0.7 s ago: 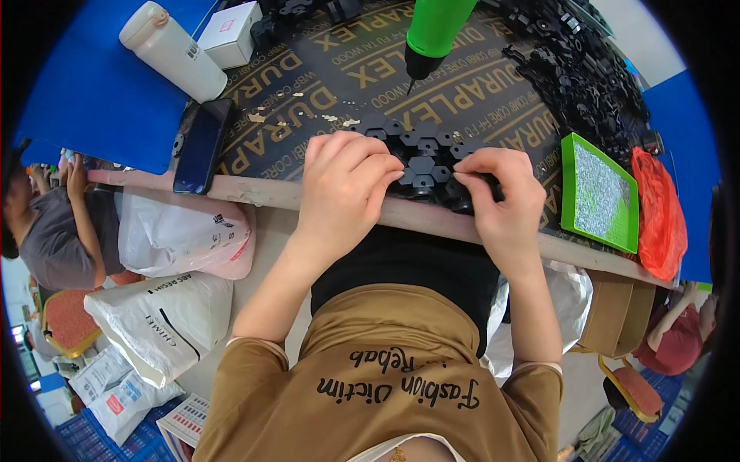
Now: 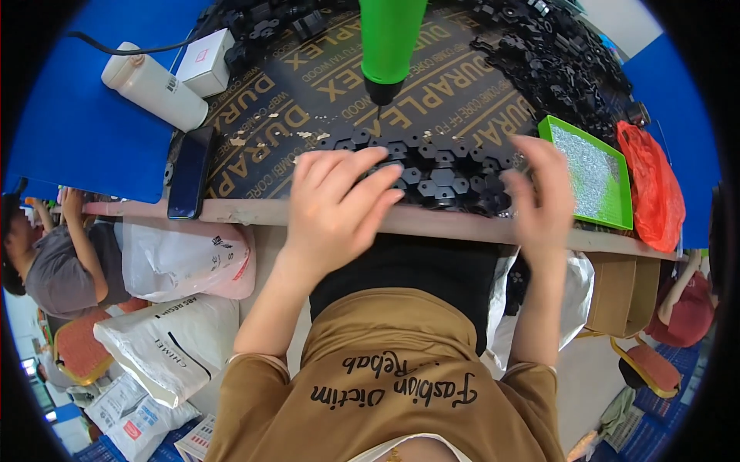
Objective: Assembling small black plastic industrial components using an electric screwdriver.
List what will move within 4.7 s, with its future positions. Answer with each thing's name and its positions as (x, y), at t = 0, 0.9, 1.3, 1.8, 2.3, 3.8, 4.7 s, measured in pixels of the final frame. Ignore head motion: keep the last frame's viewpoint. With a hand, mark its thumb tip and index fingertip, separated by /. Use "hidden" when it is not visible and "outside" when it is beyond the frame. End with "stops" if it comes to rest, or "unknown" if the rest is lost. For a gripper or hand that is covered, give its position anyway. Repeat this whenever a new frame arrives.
green electric screwdriver: (390, 37) (390, 37) (390, 37) (390, 37) (390, 37) outside (359, 30)
left hand: (403, 197)/(401, 176) (572, 208)/(572, 203) (575, 210)/(578, 200) (318, 179)/(312, 177) (323, 178)/(318, 175) (358, 199)/(331, 171) (356, 198)/(331, 169)
right hand: (515, 177)/(515, 146) (585, 197)/(582, 188) (583, 191)/(580, 187) (585, 189)/(585, 184) (595, 192)/(597, 184) (399, 57)/outside (254, 84)/(264, 31)

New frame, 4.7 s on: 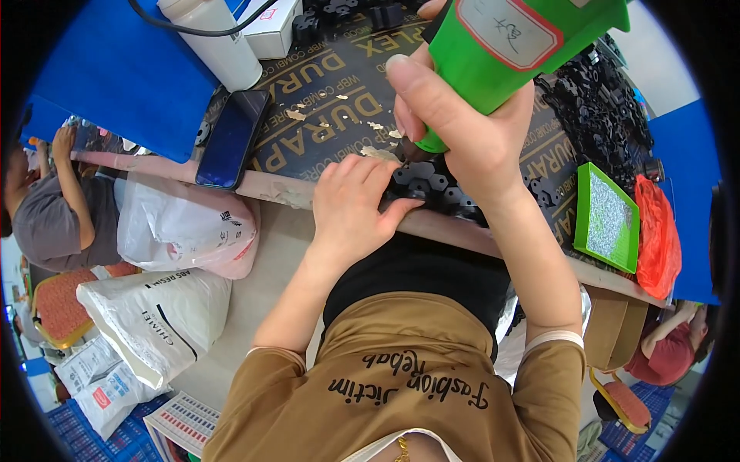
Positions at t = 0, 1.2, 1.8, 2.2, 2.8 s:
green electric screwdriver: (499, 52) (447, 58) (584, 92) (565, 95) (555, 91)
right hand: (398, 62)/(414, 11) (391, 105)/(386, 71) (512, 89)/(511, 35) (480, 113)/(490, 57) (469, 119)/(475, 64)

